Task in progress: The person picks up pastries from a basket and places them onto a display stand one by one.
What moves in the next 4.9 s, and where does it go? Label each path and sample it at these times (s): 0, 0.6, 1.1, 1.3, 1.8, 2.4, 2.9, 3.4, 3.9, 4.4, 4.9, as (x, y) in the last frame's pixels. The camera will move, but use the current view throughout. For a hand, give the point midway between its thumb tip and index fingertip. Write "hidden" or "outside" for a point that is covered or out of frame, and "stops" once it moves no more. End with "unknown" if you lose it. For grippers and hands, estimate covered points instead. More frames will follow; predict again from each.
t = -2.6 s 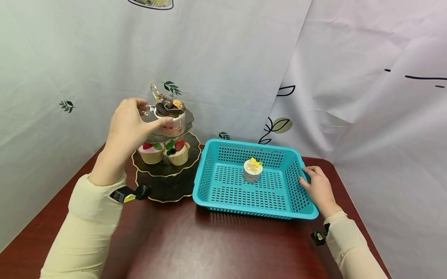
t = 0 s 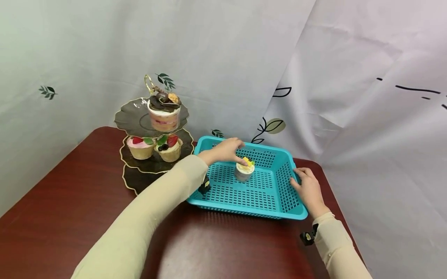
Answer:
dessert cup with white cream and yellow topping: (244, 170) (245, 169) (245, 169) (245, 168) (244, 169) (245, 165) (246, 163) (246, 162) (245, 163) (243, 165) (235, 165)
left hand: (245, 157) (243, 162) (242, 166) (242, 167) (242, 167) (243, 164) (245, 162) (246, 161) (245, 162) (242, 165) (233, 164)

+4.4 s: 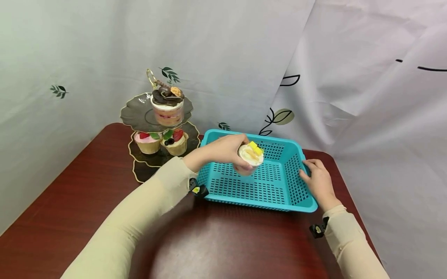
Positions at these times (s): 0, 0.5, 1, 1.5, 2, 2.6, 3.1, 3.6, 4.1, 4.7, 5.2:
dessert cup with white cream and yellow topping: (249, 158) (241, 159) (227, 155) (210, 152) (184, 146) (153, 128) (133, 106) (132, 101) (137, 101) stops
left hand: (248, 158) (238, 158) (225, 154) (206, 149) (179, 143) (145, 123) (121, 102) (122, 96) (129, 96) stops

